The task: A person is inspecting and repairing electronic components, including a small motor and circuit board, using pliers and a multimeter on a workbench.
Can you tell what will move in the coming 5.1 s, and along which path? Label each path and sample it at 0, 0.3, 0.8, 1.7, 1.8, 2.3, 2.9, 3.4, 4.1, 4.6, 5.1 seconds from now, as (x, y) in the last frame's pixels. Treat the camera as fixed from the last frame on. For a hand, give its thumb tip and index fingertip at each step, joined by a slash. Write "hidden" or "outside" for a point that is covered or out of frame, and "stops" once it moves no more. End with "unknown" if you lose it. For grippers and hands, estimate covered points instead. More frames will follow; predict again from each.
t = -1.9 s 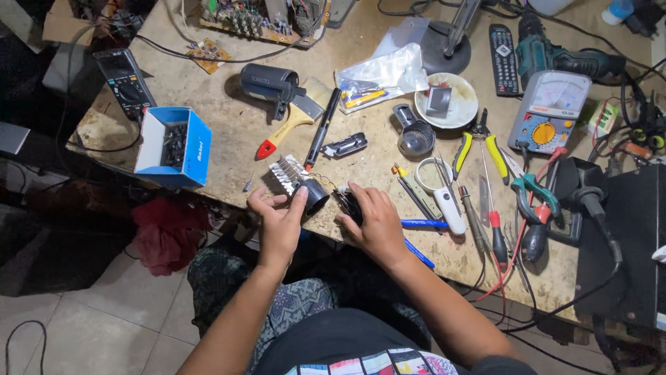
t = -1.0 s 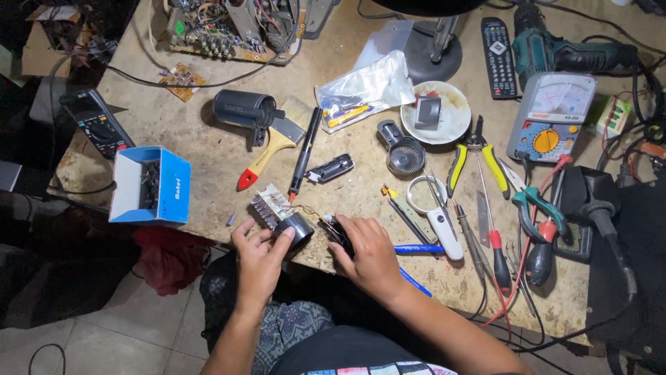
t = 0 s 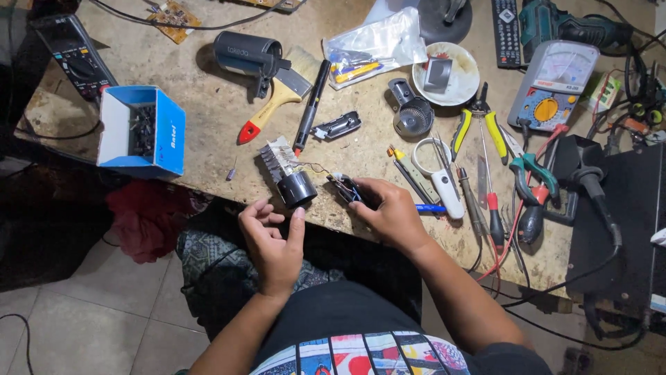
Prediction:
black hair dryer handle with switch and cord: (351, 193) (346, 193) (343, 195) (348, 201) (348, 201) (352, 206) (350, 208) (351, 209) (350, 209) (344, 205) (342, 205)
left hand: (300, 211)/(267, 202) (335, 223)/(331, 211) (345, 202)/(339, 193) (341, 199)/(338, 194) (341, 199)/(338, 194) (343, 201)/(343, 194) (341, 202)/(340, 193) (341, 205)/(338, 195) (341, 204)/(337, 197) stops
right hand: (351, 204)/(353, 178) (349, 207)/(346, 181) (344, 211)/(342, 184) (369, 220)/(373, 183) (372, 230)/(376, 194) (368, 233)/(367, 210) (374, 242)/(374, 221) (375, 241)/(380, 217) (371, 244)/(377, 220) (360, 232)/(353, 214) (363, 227)/(352, 212)

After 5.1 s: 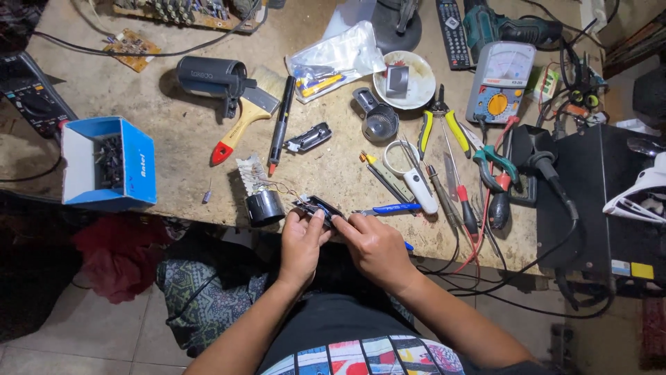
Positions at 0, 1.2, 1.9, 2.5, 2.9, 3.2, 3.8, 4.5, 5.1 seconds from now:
left hand: (320, 211)/(313, 205) (318, 211)/(312, 203) (316, 212)/(309, 204) (318, 212)/(312, 204) (319, 215)/(311, 208) (319, 215)/(312, 208) (304, 228)/(306, 218) (294, 192)/(293, 199) (296, 199)/(295, 204)
right hand: (346, 232)/(333, 219) (341, 229)/(335, 216) (345, 233)/(331, 213) (327, 215)/(322, 205) (309, 199)/(305, 190) (323, 231)/(318, 206) (327, 227)/(323, 210) stops

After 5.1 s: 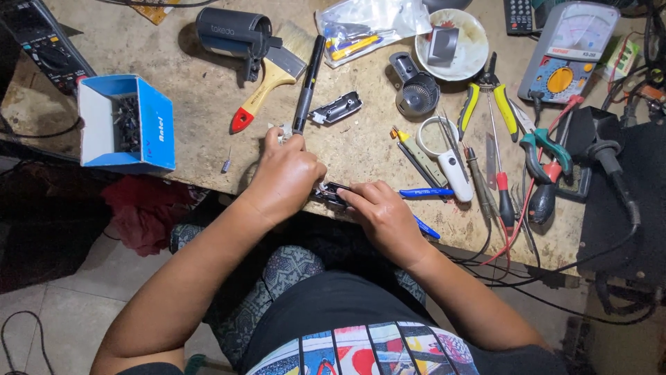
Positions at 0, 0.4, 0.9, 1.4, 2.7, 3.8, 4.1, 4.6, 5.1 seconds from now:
black hair dryer handle with switch and cord: (336, 195) (335, 194) (338, 192) (336, 192) (332, 188) (344, 196) (344, 193) stops
left hand: (316, 177)/(315, 182) (317, 179)/(315, 183) (312, 176)/(312, 182) (312, 176)/(314, 180) (329, 214)/(333, 200) (336, 215)/(331, 200) (334, 212)/(332, 197) (325, 209)/(347, 188) (337, 204)/(349, 185)
right hand: (348, 208)/(341, 195) (348, 208)/(343, 197) (350, 207)/(347, 193) (349, 212)/(347, 193) (341, 187)/(351, 193) (346, 224)/(339, 184) (350, 218)/(342, 184) (380, 231)/(381, 211) (379, 224)/(378, 212)

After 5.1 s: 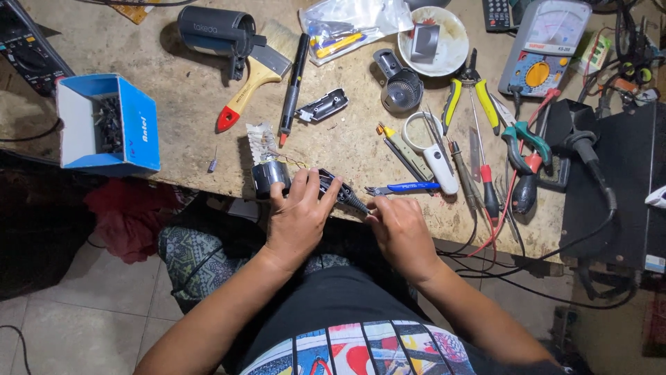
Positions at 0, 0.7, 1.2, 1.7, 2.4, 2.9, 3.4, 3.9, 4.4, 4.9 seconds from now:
left hand: (328, 201)/(339, 182) (323, 198)/(339, 189) (321, 196)/(335, 187) (327, 191)/(332, 184) (324, 191)/(327, 189) (327, 194)/(327, 190) (324, 193)/(325, 192) (323, 191)/(323, 191) (320, 194)/(322, 192) (320, 196)/(318, 195)
right hand: (370, 219)/(369, 207) (369, 215)/(356, 195) (369, 218)/(351, 194) (362, 212)/(349, 195) (356, 205)/(350, 198) (353, 199)/(349, 195) (355, 206)/(350, 196) (357, 203)/(351, 198) (342, 185)/(350, 188) (340, 188)/(348, 189)

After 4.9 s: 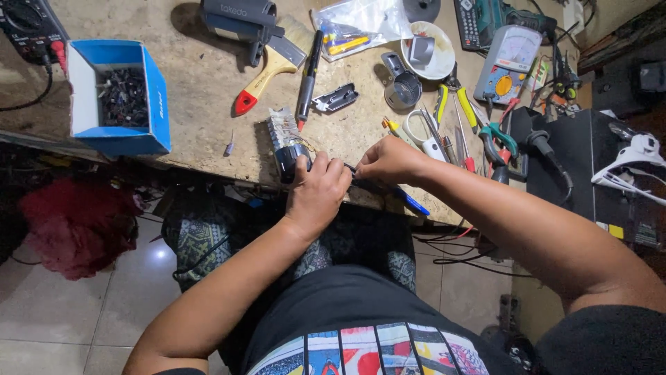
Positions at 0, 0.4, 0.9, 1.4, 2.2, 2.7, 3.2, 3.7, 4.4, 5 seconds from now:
black hair dryer handle with switch and cord: (353, 175) (351, 172) (351, 171) (349, 163) (344, 171) (342, 170) (341, 170) (338, 171) (339, 169) (342, 167)
left hand: (341, 179)/(339, 178) (342, 179)/(339, 178) (341, 180)/(341, 177) (342, 179)/(344, 174) (333, 182)/(342, 158) (312, 154)/(318, 159) (318, 164)/(321, 162) (318, 165)/(316, 165) (314, 134)/(301, 106) (306, 170)/(313, 142)
right hand: (355, 173)/(360, 175) (358, 173)/(363, 175) (360, 172)/(360, 174) (353, 170)/(352, 171) (353, 187)/(348, 171) (351, 190)/(343, 174) (352, 186)/(344, 169) (347, 182)/(340, 172) (348, 179)/(339, 170) (356, 176)/(340, 170)

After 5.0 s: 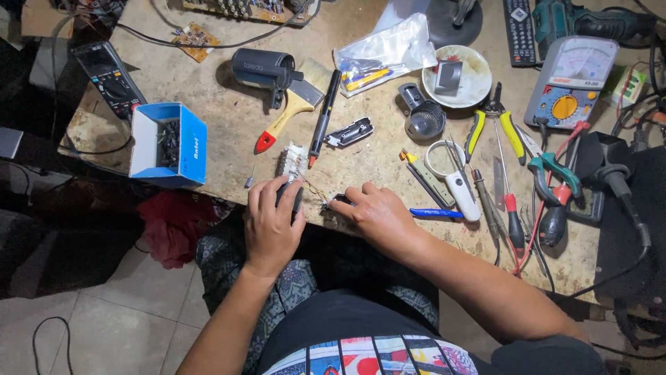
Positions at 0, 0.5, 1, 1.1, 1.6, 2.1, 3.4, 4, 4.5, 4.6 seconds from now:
black hair dryer handle with switch and cord: (339, 203) (338, 203) (340, 203) (339, 202) (340, 203) (341, 204) (349, 205) (349, 205) (356, 209) (357, 208)
left hand: (300, 206)/(302, 182) (297, 203)/(311, 193) (289, 198)/(299, 185) (293, 198)/(304, 186) (316, 189)/(312, 192) (328, 196)/(321, 196) (341, 218)/(337, 203) (343, 211)/(342, 201) (344, 216)/(341, 203) (345, 217)/(341, 202)
right hand: (352, 213)/(338, 206) (348, 214)/(336, 206) (346, 215)/(337, 207) (345, 215)/(337, 206) (345, 215)/(338, 206) (343, 216)/(339, 207) (356, 218)/(354, 198) (359, 216)/(357, 205) (369, 147)/(359, 132) (363, 139)/(352, 121)

